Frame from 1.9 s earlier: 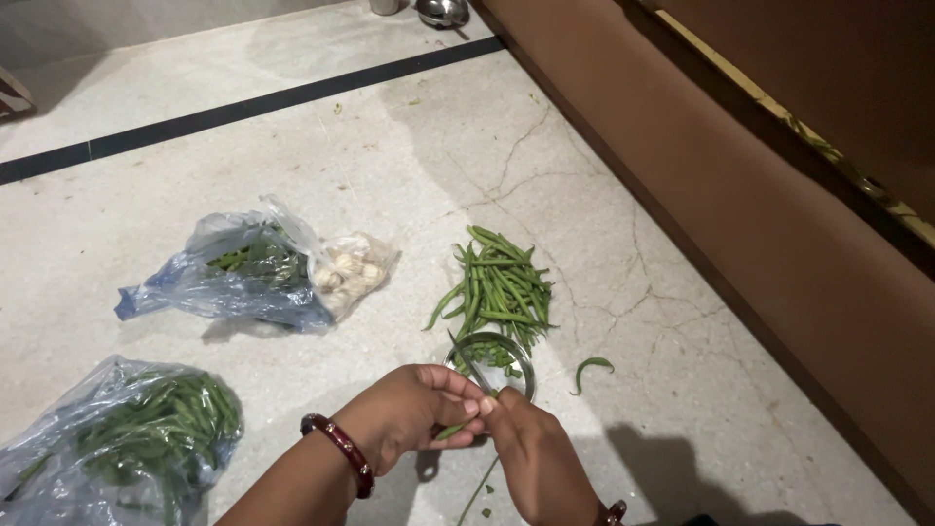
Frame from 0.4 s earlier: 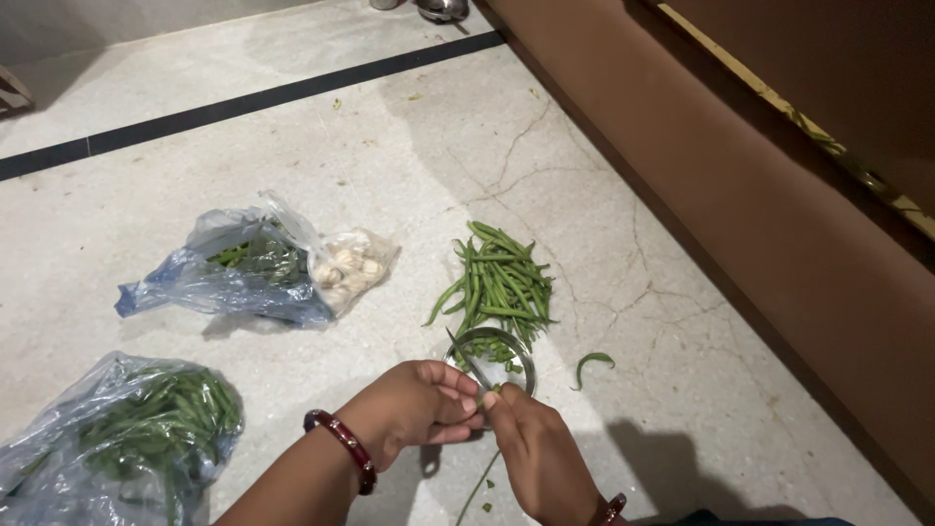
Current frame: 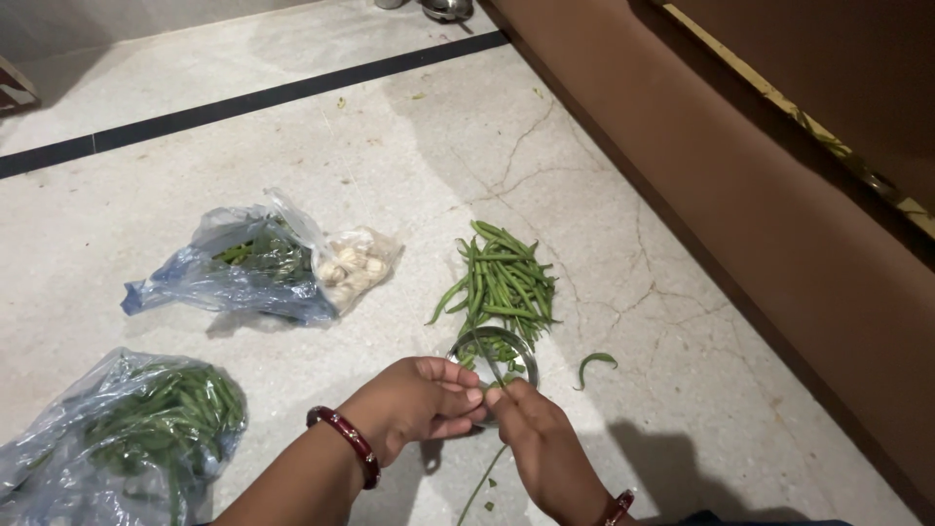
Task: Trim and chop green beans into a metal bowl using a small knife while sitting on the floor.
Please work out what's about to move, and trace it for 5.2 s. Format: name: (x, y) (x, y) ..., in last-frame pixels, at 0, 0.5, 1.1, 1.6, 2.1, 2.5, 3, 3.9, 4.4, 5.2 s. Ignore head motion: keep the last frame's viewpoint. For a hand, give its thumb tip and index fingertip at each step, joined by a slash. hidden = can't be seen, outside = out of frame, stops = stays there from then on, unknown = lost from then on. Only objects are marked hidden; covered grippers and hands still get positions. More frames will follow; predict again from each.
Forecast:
small knife with mint-green handle: (494, 371) (476, 373) (481, 372) (484, 378) (484, 369) (487, 375) (521, 294) (576, 408) (513, 356) (510, 415)
green bean: hidden hidden hidden hidden hidden hidden hidden (530, 434) (496, 440) (483, 390)
left hand: (474, 398)/(474, 388) (475, 396)/(477, 390) (474, 393)/(473, 386) (474, 395)/(474, 385) (479, 394)/(475, 386) (478, 386)/(469, 378) (467, 379)/(466, 353) (525, 390)/(535, 383) (514, 400)/(513, 394) (476, 357)/(472, 356)
right hand: (498, 396)/(499, 421) (496, 399)/(493, 424) (495, 402)/(491, 423) (496, 394)/(492, 429) (492, 398)/(488, 423) (495, 382)/(497, 421) (511, 315)/(519, 318) (534, 425)/(545, 439) (523, 383)/(520, 394) (518, 448)/(535, 439)

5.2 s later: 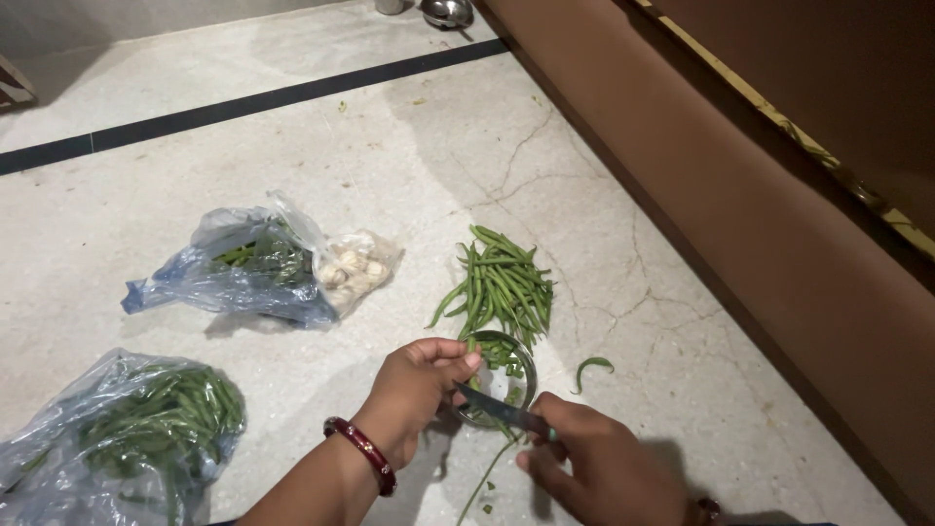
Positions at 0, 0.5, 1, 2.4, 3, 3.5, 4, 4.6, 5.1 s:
small knife with mint-green handle: (511, 415) (486, 409) (484, 418) (491, 360) (487, 367) stops
green bean: (484, 392) (483, 393) (481, 396) (465, 375) (464, 381) (465, 382) (468, 378) (481, 379) (486, 379)
left hand: (477, 360)/(473, 358) (480, 365)/(474, 369) (477, 369)/(471, 368) (452, 365)/(452, 363) (454, 370)/(453, 369) (457, 371)/(456, 372) (465, 375)/(461, 374) (471, 374)/(470, 376) (469, 375)/(469, 375)
right hand: (520, 447)/(536, 439) (500, 433)/(519, 425) (500, 439)/(510, 432) (494, 376)/(491, 404) (481, 384)/(479, 412) (486, 380)/(490, 416) stops

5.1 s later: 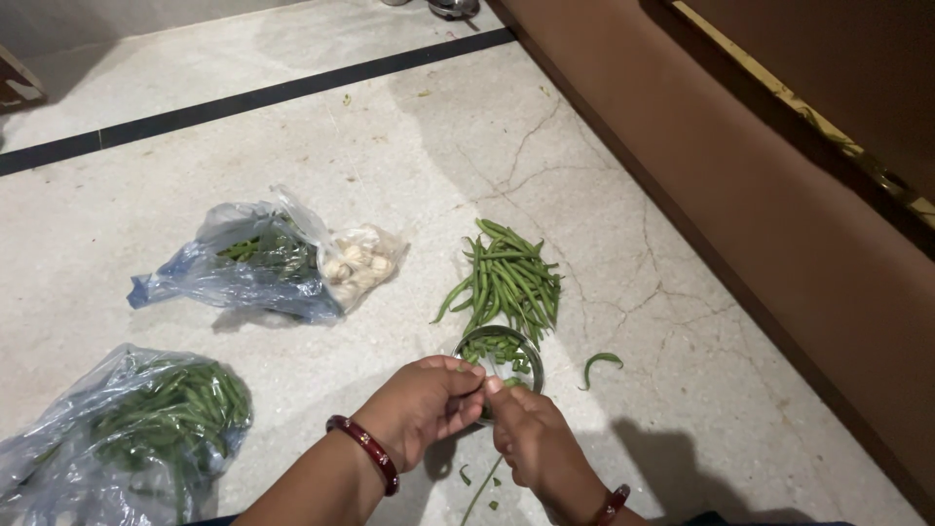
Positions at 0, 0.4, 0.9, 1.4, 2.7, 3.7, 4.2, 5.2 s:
small knife with mint-green handle: (494, 370) (493, 363) (495, 369) (493, 364) (490, 369) (515, 318) (473, 344) hidden
right hand: (493, 380)/(494, 423) (498, 383)/(493, 420) (500, 380)/(490, 419) (502, 392)/(498, 413) (498, 382)/(495, 419) (517, 350)/(524, 341) (488, 375)/(479, 388) (496, 305)/(499, 352)

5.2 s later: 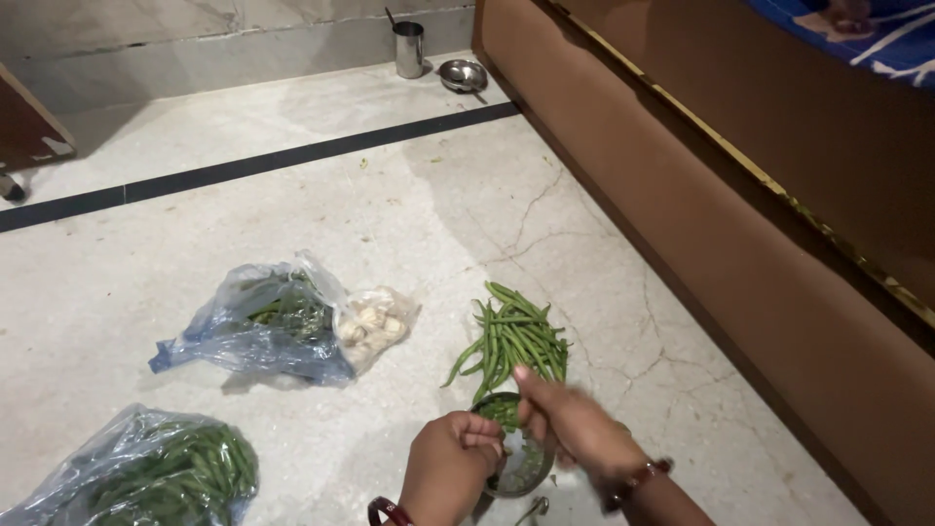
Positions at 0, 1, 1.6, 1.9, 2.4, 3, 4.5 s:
small knife with mint-green handle: hidden (661, 472) (624, 323) (640, 340) (769, 380) (667, 485) outside
green bean with loose string: hidden (613, 420) (595, 352) (606, 358) (691, 368) (614, 473) outside
long green bean: hidden hidden hidden hidden hidden (528, 489) outside
left hand: (494, 445)/(495, 436) (513, 445)/(519, 427) (516, 446)/(517, 414) (520, 448)/(521, 411) (542, 435)/(534, 383) (564, 447)/(583, 436) (545, 523)/(537, 521)
right hand: (520, 378)/(522, 425) (607, 392)/(615, 410) (610, 351)/(603, 341) (616, 364)/(609, 352) (715, 390)/(704, 372) (634, 486)/(627, 473) (565, 516)/outside

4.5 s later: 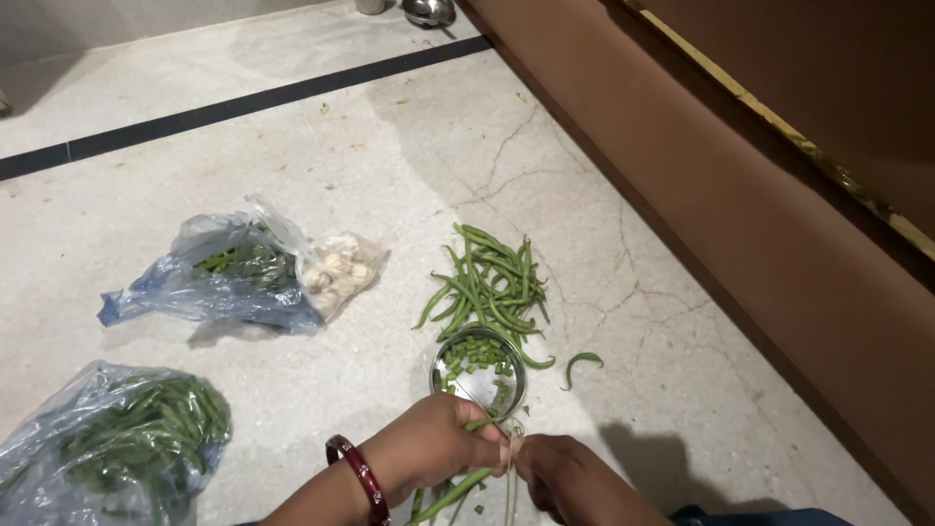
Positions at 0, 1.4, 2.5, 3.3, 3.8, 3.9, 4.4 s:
small knife with mint-green handle: (510, 489) (486, 414) (494, 448) (503, 414) (496, 408) stops
green bean with loose string: (459, 489) (458, 511) (427, 459) (454, 394) (447, 406) (446, 406) (442, 414)
long green bean: (435, 468) (441, 482) (403, 437) (379, 434) (380, 437) (380, 438) (394, 437)
left hand: (504, 455)/(497, 454) (514, 490)/(514, 479) (471, 407)/(470, 405) (446, 398)/(448, 392) (447, 406)/(452, 400) (448, 405)/(452, 400) (460, 403)/(461, 399)
right hand: (527, 448)/(517, 473) (504, 445)/(480, 438) (494, 498)/(513, 472) (492, 399)/(489, 403) (495, 389)/(492, 419) stops

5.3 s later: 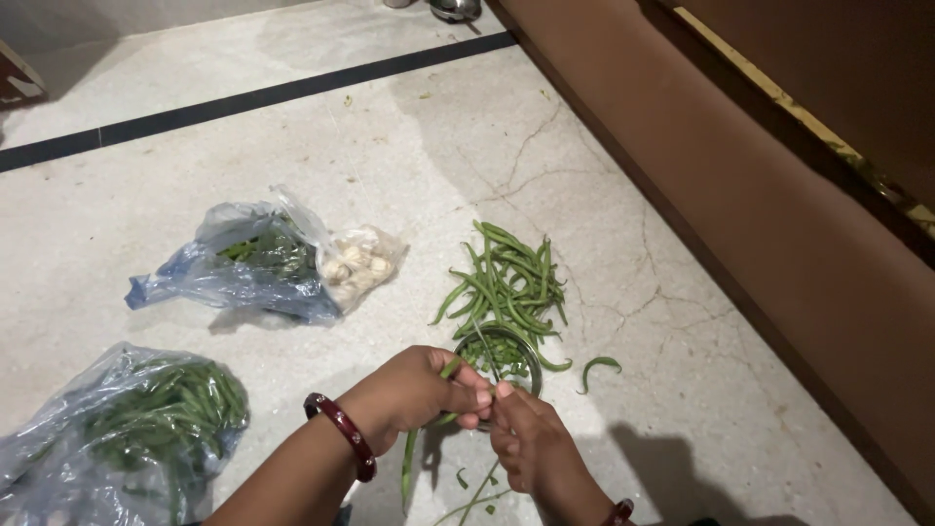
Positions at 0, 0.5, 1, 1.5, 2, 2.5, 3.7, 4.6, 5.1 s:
small knife with mint-green handle: (500, 386) (503, 408) (513, 401) (507, 406) (508, 410) (507, 406) (508, 416) (538, 412) (525, 420)
green bean with loose string: (454, 413) (461, 414) (485, 396) (486, 396) (491, 393) (491, 395) (497, 387) hidden hidden
long green bean: (413, 431) (414, 425) (405, 428) (410, 429) (414, 427) (412, 428) (413, 426) (409, 437) (443, 427)
left hand: (482, 396)/(481, 395) (488, 395)/(479, 394) (476, 395)/(475, 395) (476, 396)/(476, 392) (477, 394)/(482, 388) (476, 402)/(479, 391) (477, 393)/(482, 388) (477, 442)/(465, 415) (471, 403)/(477, 393)
right hand: (504, 385)/(497, 420) (504, 388)/(490, 424) (514, 384)/(512, 423) (508, 384)/(504, 425) (509, 383)/(504, 427) (506, 383)/(503, 425) (510, 384)/(502, 421) (532, 370)/(521, 402) (517, 394)/(510, 410)

